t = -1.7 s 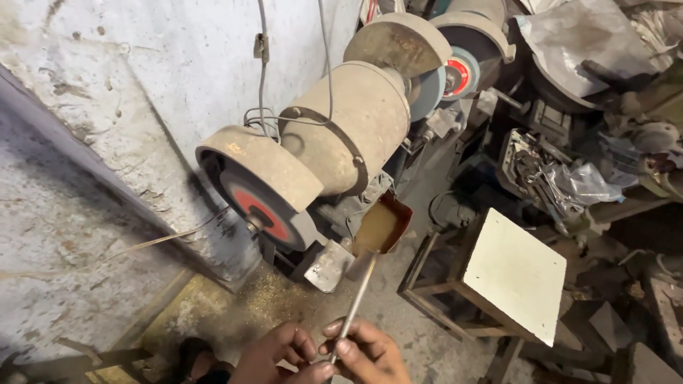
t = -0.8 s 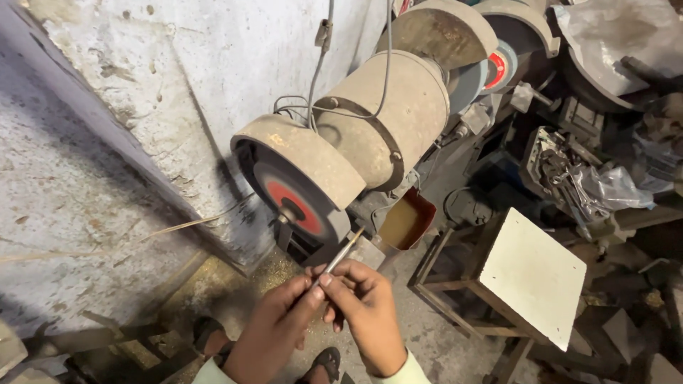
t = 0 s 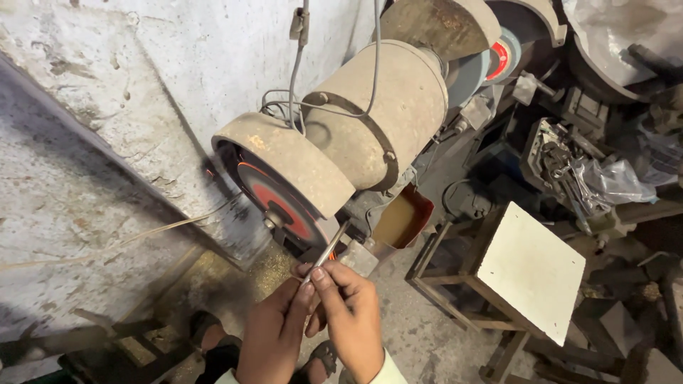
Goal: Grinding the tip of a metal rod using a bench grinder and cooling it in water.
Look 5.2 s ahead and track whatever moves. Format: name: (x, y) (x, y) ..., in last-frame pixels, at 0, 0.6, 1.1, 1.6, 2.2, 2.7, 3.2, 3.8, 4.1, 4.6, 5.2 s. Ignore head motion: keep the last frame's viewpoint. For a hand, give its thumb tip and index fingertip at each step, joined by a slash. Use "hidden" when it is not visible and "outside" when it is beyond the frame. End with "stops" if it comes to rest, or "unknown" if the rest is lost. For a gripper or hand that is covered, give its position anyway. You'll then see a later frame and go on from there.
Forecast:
left hand: (310, 286)/(320, 292) (312, 287)/(314, 266) (305, 292)/(309, 280) (310, 288)/(306, 266) (303, 297)/(307, 287) (310, 285)/(306, 267) (306, 290)/(305, 272) (305, 293)/(312, 288) (306, 292)/(315, 298) (311, 287)/(312, 274) (312, 294)/(307, 297)
right hand: (316, 271)/(298, 272) (319, 271)/(302, 276) (315, 274)/(296, 279) (317, 271)/(299, 278) (311, 280)/(294, 287) (315, 273)/(298, 279) (314, 273)/(299, 283) (311, 278)/(297, 288) (311, 277)/(297, 286) (320, 272)/(304, 283) (317, 269)/(307, 283)

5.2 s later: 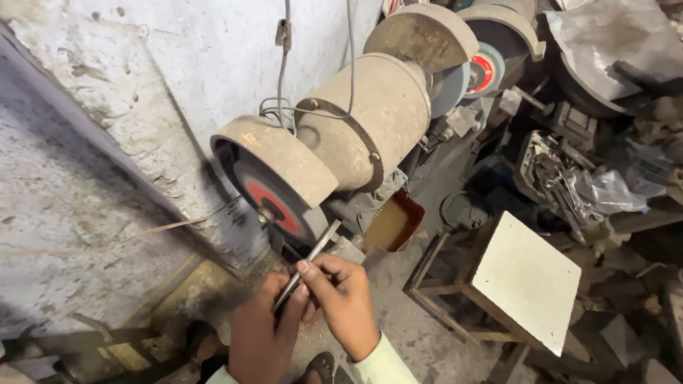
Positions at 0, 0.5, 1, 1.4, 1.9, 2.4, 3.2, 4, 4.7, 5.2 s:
metal rod: (306, 263) (311, 252) (312, 251) (312, 253) (311, 254) (310, 256) (310, 256) (315, 250) (303, 261) (307, 252)
left hand: (300, 289)/(295, 293) (295, 278)/(299, 299) (294, 281)/(301, 298) (295, 283)/(307, 276) (294, 287)/(302, 271) (293, 291)/(300, 276) (295, 293)/(298, 280) (295, 284)/(300, 272) (298, 285)/(307, 297) (293, 277)/(298, 297)

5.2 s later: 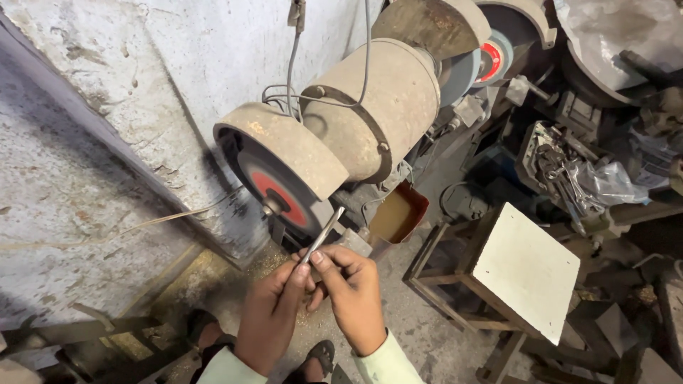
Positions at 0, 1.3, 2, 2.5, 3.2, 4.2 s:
left hand: (303, 269)/(308, 289) (302, 286)/(306, 276) (303, 284)/(305, 271) (304, 279)/(305, 267) (303, 278)/(307, 290) (302, 284)/(318, 282)
right hand: (316, 254)/(302, 259) (312, 268)/(300, 277) (313, 267)/(301, 276) (313, 265)/(302, 272) (313, 260)/(305, 266) (313, 266)/(297, 270)

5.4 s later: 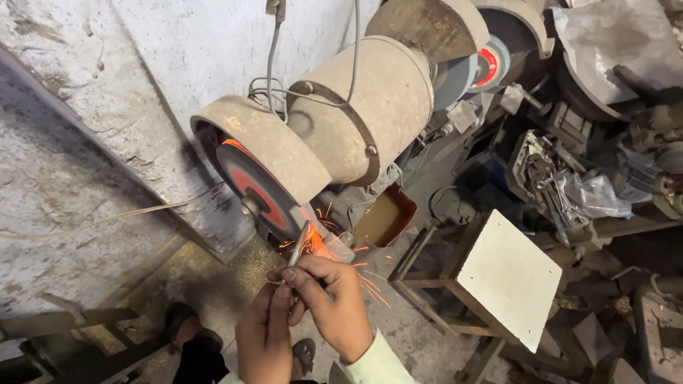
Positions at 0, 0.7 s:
left hand: (282, 289)/(297, 299) (281, 282)/(285, 269)

